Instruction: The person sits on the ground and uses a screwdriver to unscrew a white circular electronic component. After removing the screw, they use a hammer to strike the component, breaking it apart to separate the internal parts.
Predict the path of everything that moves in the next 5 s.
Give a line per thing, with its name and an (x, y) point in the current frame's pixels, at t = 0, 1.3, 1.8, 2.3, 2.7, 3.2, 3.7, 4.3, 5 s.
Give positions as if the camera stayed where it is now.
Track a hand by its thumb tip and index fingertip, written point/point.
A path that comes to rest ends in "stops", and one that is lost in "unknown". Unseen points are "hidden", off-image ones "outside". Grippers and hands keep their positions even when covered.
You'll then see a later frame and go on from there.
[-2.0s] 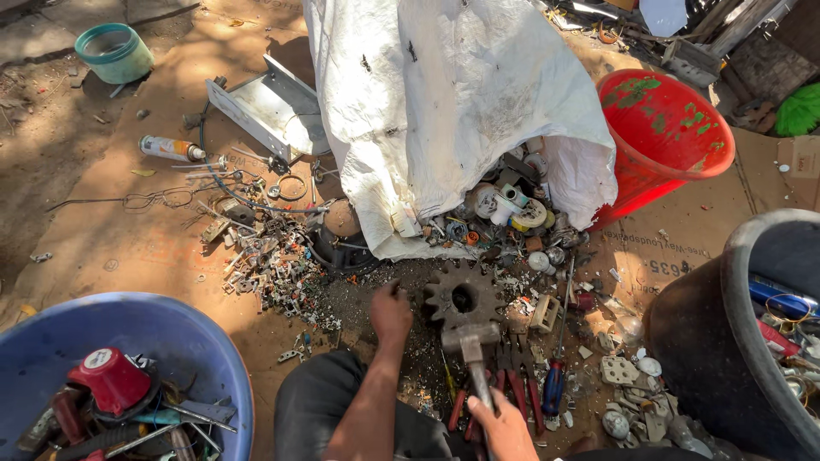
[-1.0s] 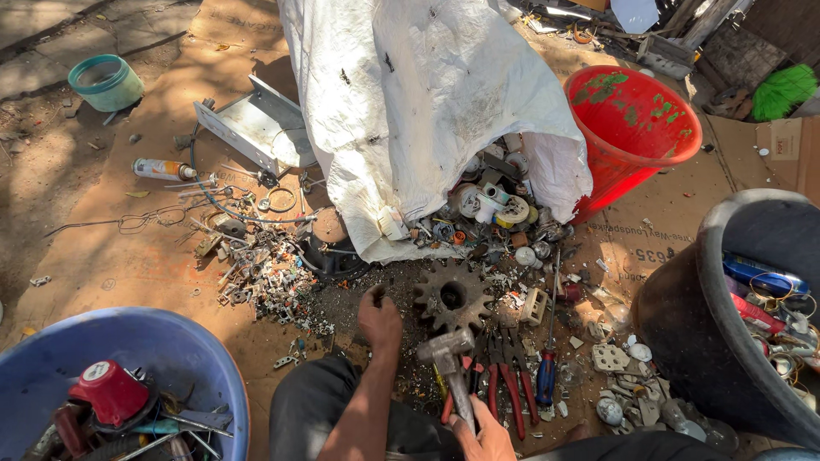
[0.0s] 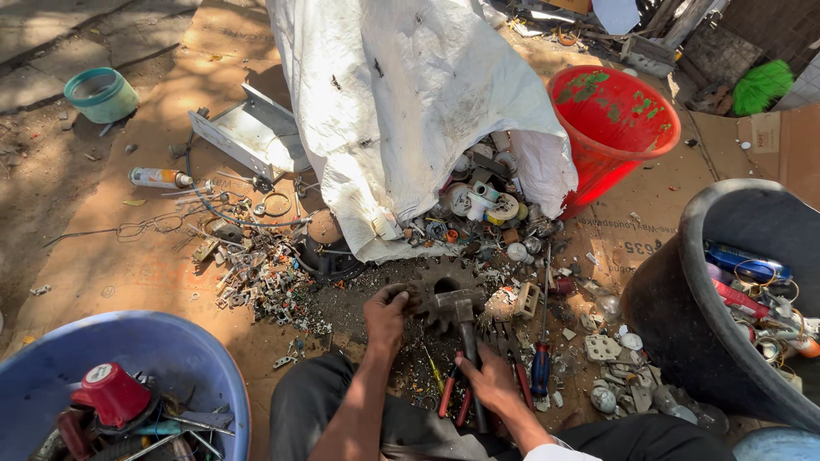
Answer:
metal hammer: (468, 333) (467, 336) (467, 336) (467, 336) (467, 328) (503, 333) (500, 313) (481, 301) (474, 330)
small metal and white component: hidden hidden (506, 270) (452, 307) (425, 299) hidden hidden hidden hidden
left hand: (405, 291)/(411, 284) (421, 293)/(401, 272) (434, 284)/(431, 275) (442, 310)/(446, 303) (423, 304)/(423, 297) (387, 288)/(381, 284) (379, 283)/(372, 282) (378, 286)/(371, 284) (424, 307)/(422, 296)
right hand: (457, 358)/(467, 339) (531, 284)/(532, 270) (506, 270)/(517, 260) (458, 319)/(471, 315) (469, 332)/(449, 339) (481, 343)/(485, 336) (487, 340)/(493, 328) (471, 331)/(476, 322) (470, 346)/(466, 362)

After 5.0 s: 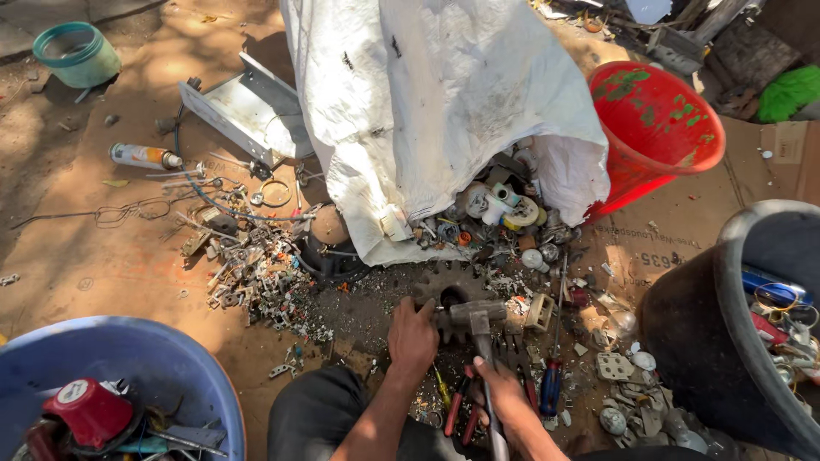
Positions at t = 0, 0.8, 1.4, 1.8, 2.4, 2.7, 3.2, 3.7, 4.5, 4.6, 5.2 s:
small metal and white component: hidden (475, 364) (469, 364) (479, 361) (482, 355) (471, 356) (474, 351) (470, 353) (423, 315) stops
left hand: (433, 318)/(431, 306) (469, 363)/(473, 362) (463, 349)/(472, 354) (478, 365)/(475, 371) (421, 322)/(413, 305) (464, 352)/(466, 351) (467, 353)/(472, 355) (462, 354)/(460, 350) (416, 315)/(415, 317) stops
right hand: (478, 361)/(472, 376) (478, 372)/(475, 374) (479, 367)/(473, 372) (485, 362)/(477, 368) (488, 354)/(473, 356) (478, 357)/(469, 361) (485, 350)/(474, 352) (477, 360)/(474, 349) (470, 358)/(468, 372) (470, 363)/(474, 359) (474, 362)/(490, 335)

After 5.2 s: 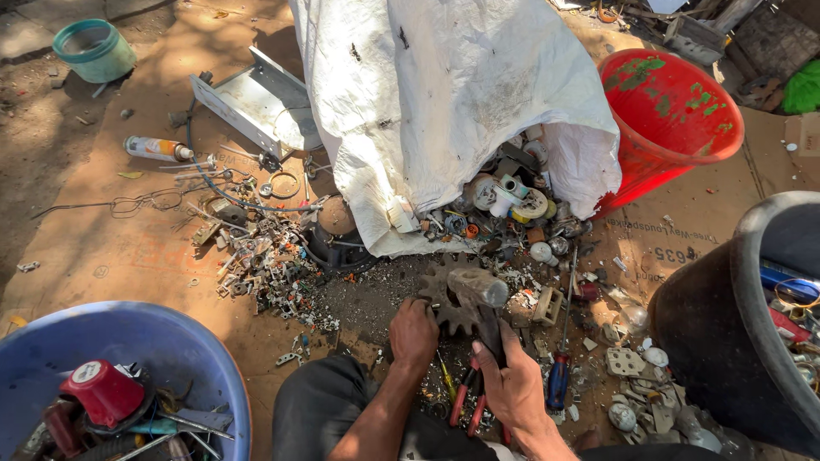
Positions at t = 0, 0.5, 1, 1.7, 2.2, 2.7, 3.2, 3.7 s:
metal hammer: (487, 320) (488, 319) (493, 317) (460, 325) (484, 332) (486, 341) stops
small metal and white component: (433, 305) (433, 302) (432, 301) hidden hidden (478, 346) (483, 363) (489, 360)
left hand: (428, 308)/(428, 303) (428, 307)/(427, 305) (425, 313)/(425, 301) (425, 313)/(428, 301) (445, 314)/(441, 308) (471, 339)/(478, 340) (476, 350)/(483, 359) (483, 361)/(487, 352)
right hand: (480, 349)/(497, 324) (480, 345)/(493, 319) (483, 343)/(495, 319) (465, 352)/(477, 329) (478, 337)/(492, 325) (484, 351)/(483, 342) (491, 364)/(488, 357) (497, 361)/(494, 353)

